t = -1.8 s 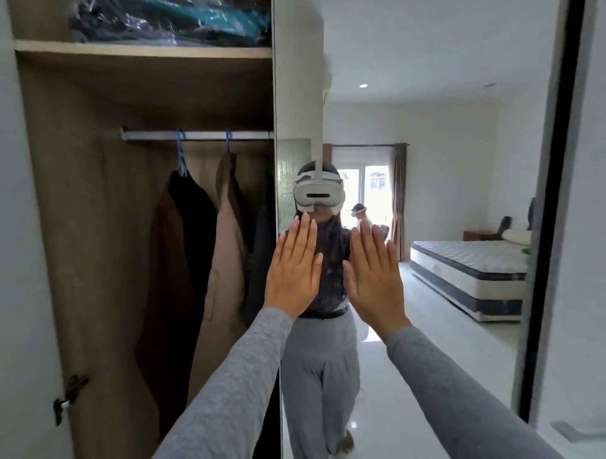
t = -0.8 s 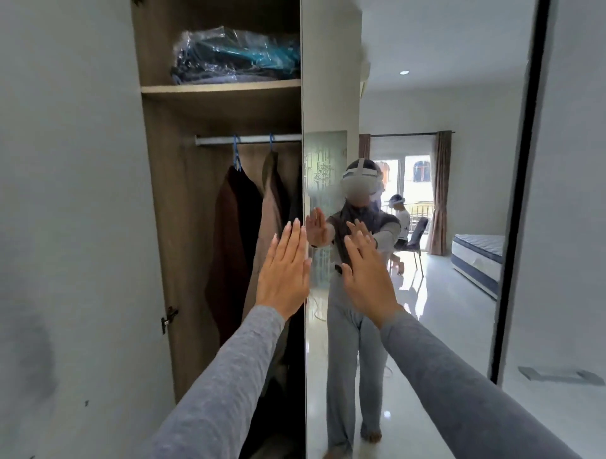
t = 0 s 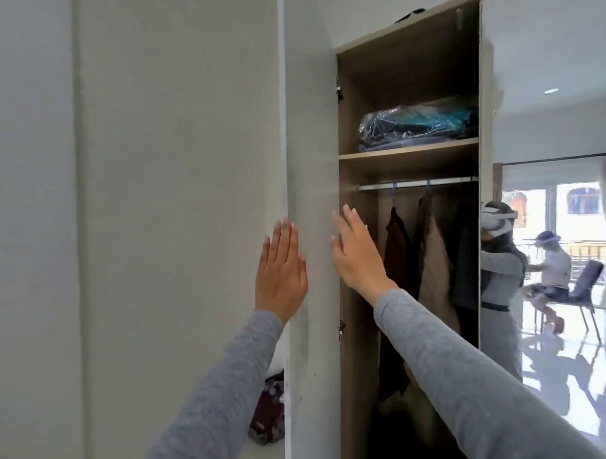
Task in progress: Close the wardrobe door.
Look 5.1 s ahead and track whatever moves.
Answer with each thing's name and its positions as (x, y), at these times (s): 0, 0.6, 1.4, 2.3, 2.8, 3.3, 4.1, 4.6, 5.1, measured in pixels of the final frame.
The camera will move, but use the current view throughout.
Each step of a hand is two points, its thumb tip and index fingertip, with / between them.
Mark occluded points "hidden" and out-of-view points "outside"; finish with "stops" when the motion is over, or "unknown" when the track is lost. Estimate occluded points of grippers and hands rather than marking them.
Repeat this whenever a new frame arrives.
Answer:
white wardrobe door with blue sticker: (311, 241) (310, 239) (381, 246) (398, 259) (394, 271) (461, 399) stops
left hand: (299, 254)/(289, 229) (289, 285)/(286, 270) (422, 285)/(411, 261) (436, 281)/(432, 262) (432, 292)/(427, 273) (427, 306)/(423, 288) (549, 408)/(548, 399) outside outside
right hand: (333, 233)/(335, 208) (280, 237)/(271, 213) (434, 268)/(426, 244) (451, 279)/(460, 259) (449, 281)/(459, 263) (453, 312)/(453, 286) outside outside outside

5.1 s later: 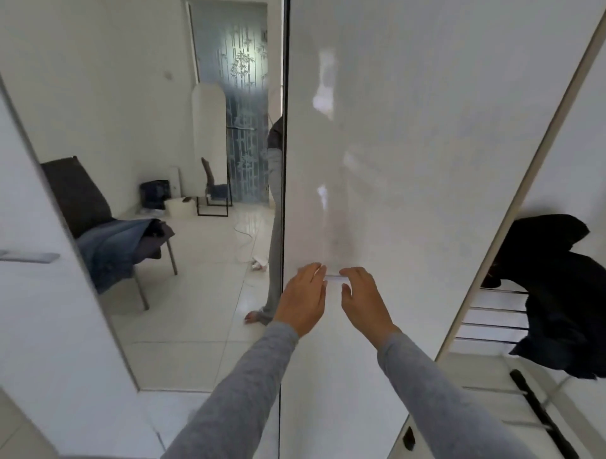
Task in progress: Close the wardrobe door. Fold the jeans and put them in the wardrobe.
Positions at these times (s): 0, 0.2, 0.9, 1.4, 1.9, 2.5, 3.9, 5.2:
plain white wardrobe door: (402, 199) (391, 206) (403, 256) (568, 290) outside outside hidden hidden
left hand: (323, 279)/(323, 263) (313, 290)/(320, 275) (339, 370)/(361, 348) outside/(549, 400) outside outside outside unknown
right hand: (346, 283)/(339, 269) (346, 284)/(335, 269) (389, 343)/(372, 337) outside outside outside outside unknown

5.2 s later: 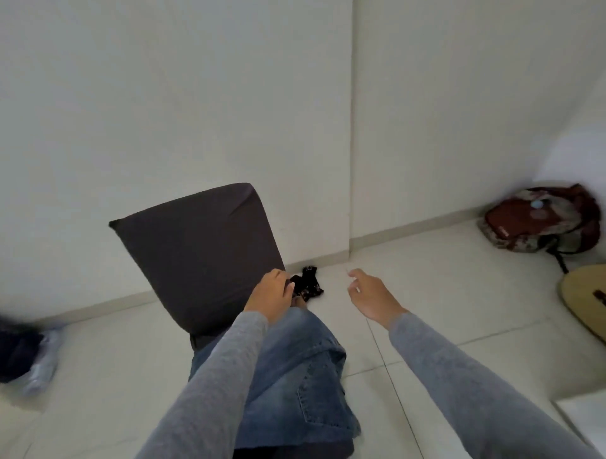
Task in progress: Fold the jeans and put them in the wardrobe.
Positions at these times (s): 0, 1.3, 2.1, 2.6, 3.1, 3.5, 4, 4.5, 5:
blue jeans: (284, 379) (282, 355) (291, 330) (94, 326) outside outside outside outside outside
left hand: (292, 280)/(290, 275) (339, 346)/(342, 341) (301, 300)/(299, 300) (98, 258)/(116, 250) outside outside outside outside outside
right hand: (355, 289)/(350, 277) (358, 413)/(358, 416) (346, 305)/(352, 316) (120, 241)/(126, 257) outside outside outside outside outside

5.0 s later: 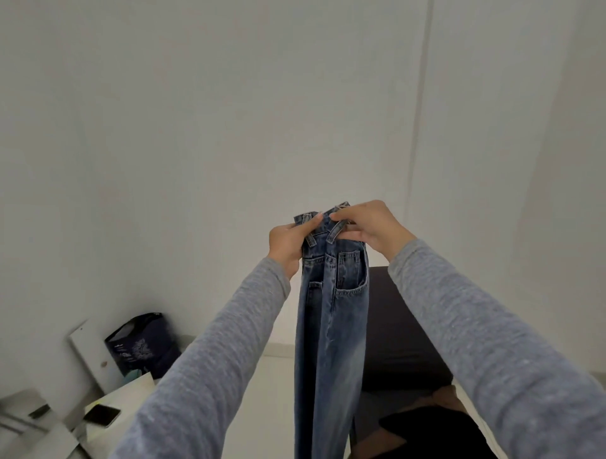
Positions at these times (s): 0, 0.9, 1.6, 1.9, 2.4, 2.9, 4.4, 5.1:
blue jeans: (329, 331) (324, 331) (297, 316) (297, 292) (291, 341) (302, 355) (279, 358) (254, 369)
left hand: (325, 218)/(321, 228) (303, 219)/(307, 216) (262, 248)/(263, 252) (262, 207)/(257, 198) (248, 271)/(260, 279) (250, 228)/(250, 237) (237, 262)/(245, 258) (209, 267)/(203, 270)
right hand: (329, 220)/(334, 215) (351, 200)/(355, 195) (306, 185)/(312, 187) (324, 164)/(323, 164) (310, 220)/(311, 234) (336, 262)/(339, 268) (344, 296)/(362, 300) (299, 325)/(312, 337)

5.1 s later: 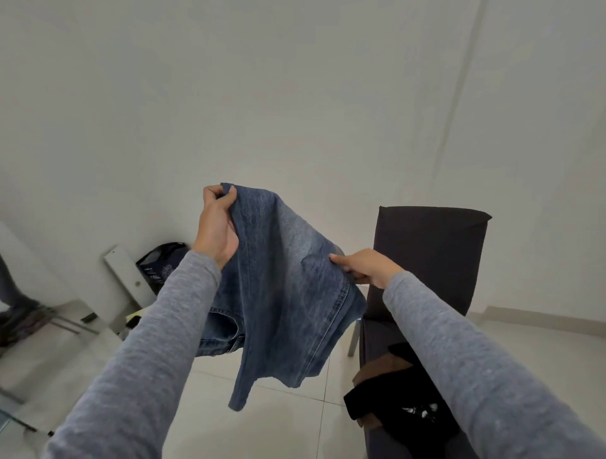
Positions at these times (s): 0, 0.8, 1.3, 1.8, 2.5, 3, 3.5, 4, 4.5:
blue jeans: (282, 293) (284, 293) (304, 286) (300, 282) (335, 274) (333, 284) (341, 280) (438, 253) (467, 238)
left hand: (235, 191)/(230, 192) (199, 189)/(196, 190) (215, 189)/(223, 183) (218, 186)/(209, 174) (259, 179)/(270, 182) (252, 205)/(265, 194) (294, 186)/(299, 190) (400, 177)/(399, 179) (460, 175)/(444, 172)
right hand: (326, 256)/(338, 268) (362, 192)/(350, 200) (360, 185)/(349, 192) (377, 188)/(367, 187) (393, 173)/(387, 173) (388, 184)/(384, 194) (423, 200)/(422, 201) (523, 204)/(519, 198) (578, 204)/outside

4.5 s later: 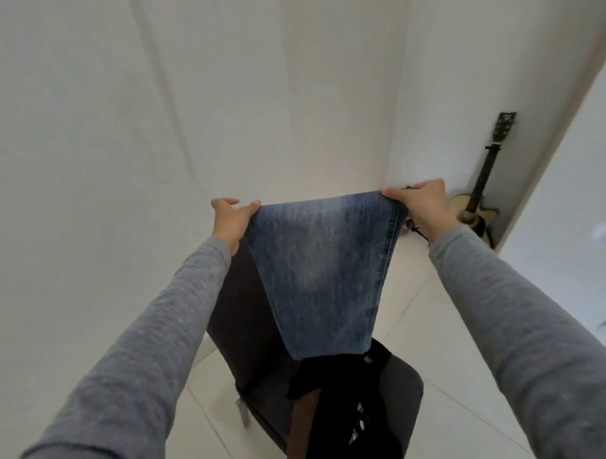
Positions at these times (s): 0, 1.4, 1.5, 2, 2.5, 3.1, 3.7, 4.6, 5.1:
blue jeans: (324, 273) (370, 249) (366, 244) (322, 374) (334, 365) (357, 352) (357, 367) stops
left hand: (258, 199)/(236, 201) (348, 201)/(345, 204) (340, 202)/(341, 205) (258, 386)/(261, 388) (289, 358)/(290, 360) (343, 303)/(346, 303) (371, 341)/(373, 334) (347, 368)/(345, 346) (330, 374)/(326, 359)
right hand: (377, 187)/(403, 190) (451, 224)/(444, 220) (445, 230)/(434, 225) (340, 445)/(337, 433) (363, 422)/(359, 420) (412, 344)/(411, 343) (377, 348)/(387, 346) (374, 372)/(393, 373) (368, 410)/(374, 401)

